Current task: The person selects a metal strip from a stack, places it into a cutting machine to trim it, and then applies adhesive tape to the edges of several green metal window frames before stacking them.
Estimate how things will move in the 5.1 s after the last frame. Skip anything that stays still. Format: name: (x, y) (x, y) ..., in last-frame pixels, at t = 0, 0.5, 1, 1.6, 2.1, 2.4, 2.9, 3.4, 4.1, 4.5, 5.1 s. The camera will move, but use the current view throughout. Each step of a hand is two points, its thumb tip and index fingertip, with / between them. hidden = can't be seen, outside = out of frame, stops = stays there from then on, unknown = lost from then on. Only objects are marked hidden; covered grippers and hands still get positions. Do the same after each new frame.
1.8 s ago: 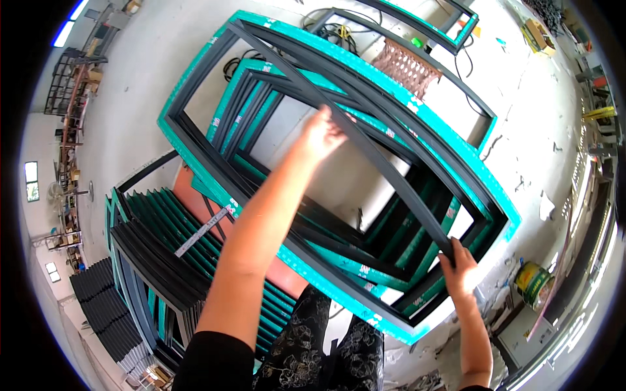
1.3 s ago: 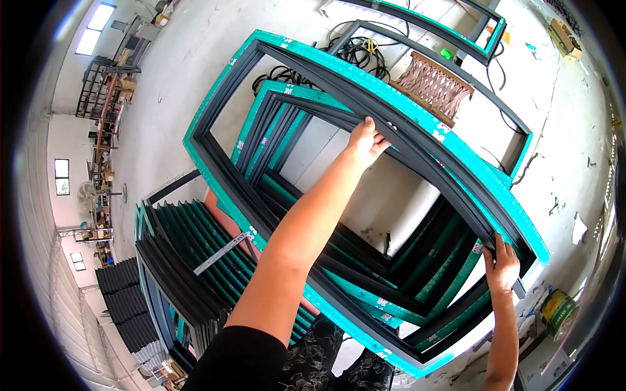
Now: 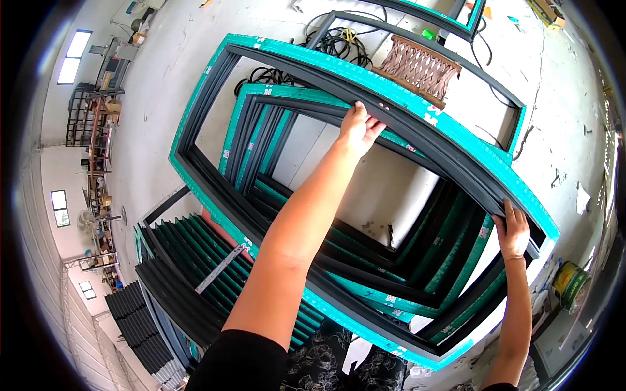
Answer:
long black metal strip: (399, 123) (397, 130) (418, 145) (431, 142) (434, 143) (417, 136) (394, 113) (407, 120) (427, 131) stops
piece of green protective film: hidden hidden hidden hidden hidden hidden hidden hidden (341, 318) (341, 318) (304, 279)
left hand: (357, 101)/(369, 102) (355, 106)/(370, 107) (342, 98)/(350, 103) (352, 90)/(358, 96) (356, 87)/(359, 92) (347, 85)/(350, 92) (363, 68)/(338, 87) (376, 88)/(354, 99) (336, 318)/(325, 307) (272, 269)/(270, 264) (277, 259)/(276, 266)
right hand: (497, 217)/(507, 199) (500, 225)/(512, 206) (486, 206)/(496, 194) (495, 194)/(525, 171) (493, 198)/(521, 175) (486, 194)/(509, 179) (498, 198)/(522, 177) (501, 201)/(522, 181) (464, 246)/(476, 231) (383, 335)/(394, 321) (337, 301)/(347, 288)

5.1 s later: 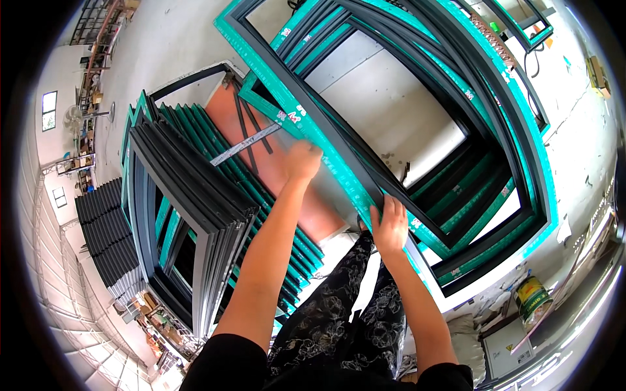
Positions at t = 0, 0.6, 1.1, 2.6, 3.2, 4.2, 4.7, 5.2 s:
left hand: (314, 149)/(310, 156) (319, 145)/(316, 159) (316, 149)/(317, 155) (332, 163)/(326, 178) (332, 165)/(326, 177) (330, 164)/(326, 167) (324, 168)/(325, 169) (324, 164)/(329, 164)
right hand: (373, 208)/(388, 196) (356, 183)/(372, 172) (356, 181)/(372, 175) (352, 181)/(368, 175) (352, 181)/(368, 175) (352, 182)/(368, 177) (349, 183)/(367, 174) (354, 175)/(365, 173)

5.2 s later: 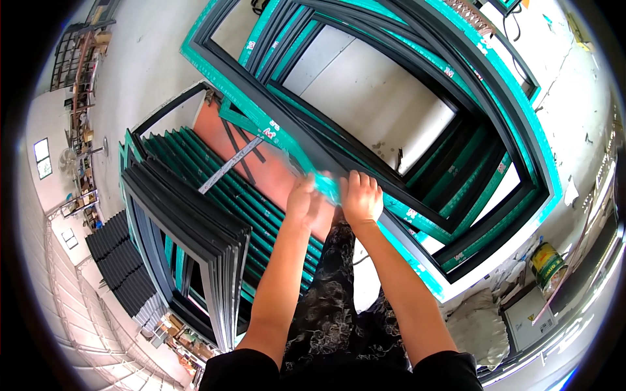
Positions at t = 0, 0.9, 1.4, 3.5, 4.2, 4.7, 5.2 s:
piece of green protective film: (325, 186) (258, 150) (268, 137) (474, 334) hidden hidden hidden
left hand: (309, 171)/(314, 170) (255, 150)/(268, 160) (242, 99)/(241, 112) (402, 268)/(397, 270) (517, 261)/(510, 261) (589, 165)/(583, 165) (585, 135)/(579, 136)
right hand: (341, 176)/(352, 172) (334, 162)/(344, 154) (255, 120)/(253, 122) (470, 338)/(468, 342) (553, 284)/(553, 282) (593, 234)/(591, 235) (587, 83)/(587, 85)

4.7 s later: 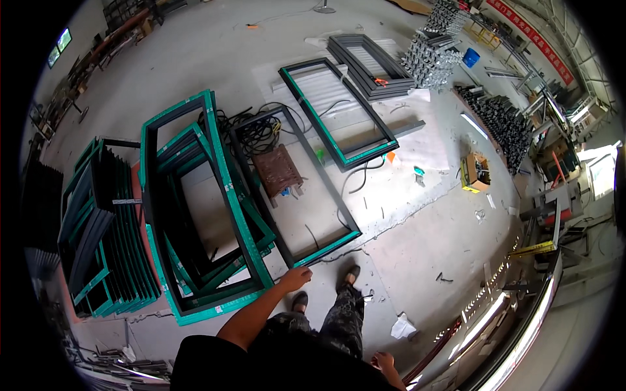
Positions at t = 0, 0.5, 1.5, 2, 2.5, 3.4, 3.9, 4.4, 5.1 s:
long black metal strip: (224, 186) (224, 186) hidden hidden hidden (222, 166) (234, 159) (236, 146) (230, 145)
green metal window frame: (194, 210) (194, 210) hidden hidden hidden (192, 203) (201, 196) (210, 179) (208, 172)
green tape roll: (321, 154) (321, 154) (321, 154) (318, 154) (269, 144) (237, 164) (257, 170) stops
left hand: (310, 274)/(308, 276) (285, 245)/(283, 246) (348, 185)/(352, 193) (341, 180)/(350, 187) (269, 139)/(263, 147) (246, 190)/(231, 197) (265, 194)/(250, 198) (270, 192)/(260, 202) (251, 176)/(250, 178)
right hand: (375, 352)/(374, 353) (395, 218)/(394, 220) (327, 153)/(327, 153) (317, 155)/(318, 150) (272, 142)/(265, 136) (227, 158)/(230, 163) (247, 163)/(251, 169) (256, 163)/(257, 167) (257, 164)/(257, 172)

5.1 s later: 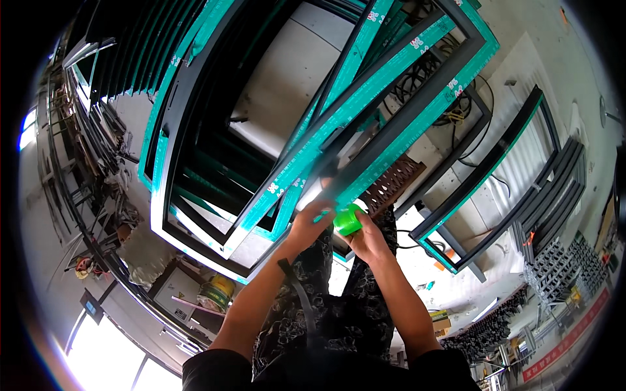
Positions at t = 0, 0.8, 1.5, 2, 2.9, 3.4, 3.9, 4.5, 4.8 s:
long black metal strip: (377, 148) (377, 148) (366, 152) (370, 160) (377, 165) (371, 166) stops
green metal window frame: (298, 117) (298, 117) (300, 126) (303, 131) (302, 142) (301, 145) (303, 140) stops
green tape roll: (348, 220) (343, 215) (372, 205) (361, 197) (336, 179) (325, 184) (318, 225) (333, 238) (339, 241)
left hand: (331, 215)/(331, 203) (325, 210)/(325, 203) (316, 182)/(316, 179) (322, 192)/(321, 191) (345, 182)/(337, 174) (311, 172)/(333, 177) (322, 239)/(322, 211) (344, 254)/(339, 221) (341, 243)/(337, 220)
right hand: (359, 211)/(349, 206) (351, 210)/(343, 208) (377, 198)/(371, 201) (362, 193)/(355, 192) (350, 185)/(337, 187) (341, 214)/(344, 203) (349, 209)/(344, 201) (350, 235)/(340, 242) (354, 235)/(337, 234)

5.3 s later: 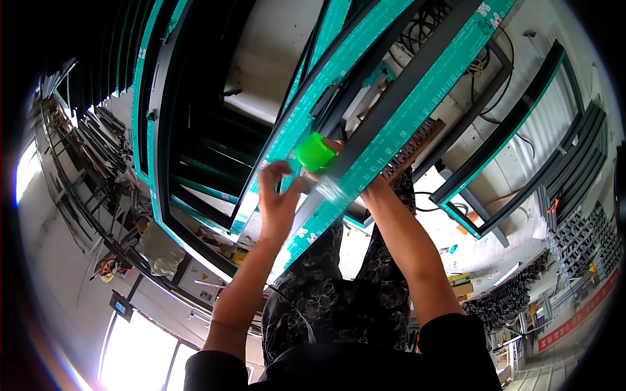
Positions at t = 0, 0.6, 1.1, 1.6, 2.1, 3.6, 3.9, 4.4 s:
long black metal strip: (367, 135) (367, 135) (367, 135) (367, 135) (367, 135) (366, 108) (367, 109) (361, 114)
green metal window frame: (284, 108) (284, 108) (284, 108) (284, 108) (284, 108) (269, 85) (269, 81) (249, 103)
green tape roll: (314, 152) (295, 188) (356, 222) (321, 138) (299, 141) (355, 223) (345, 238) (323, 213)
left hand: (298, 182)/(286, 165) (287, 197)/(300, 173) (286, 167)/(304, 155) (316, 161)/(309, 148) (309, 140)/(303, 128) (354, 163)/(325, 139) (355, 166)/(327, 138) (306, 212)/(305, 195)
right hand: (324, 139)/(313, 148) (359, 167)/(348, 171) (370, 213)/(353, 212) (341, 127)/(332, 129) (343, 139)/(330, 146) (344, 218)/(346, 207) (350, 230)/(347, 207) (341, 199)/(328, 183)

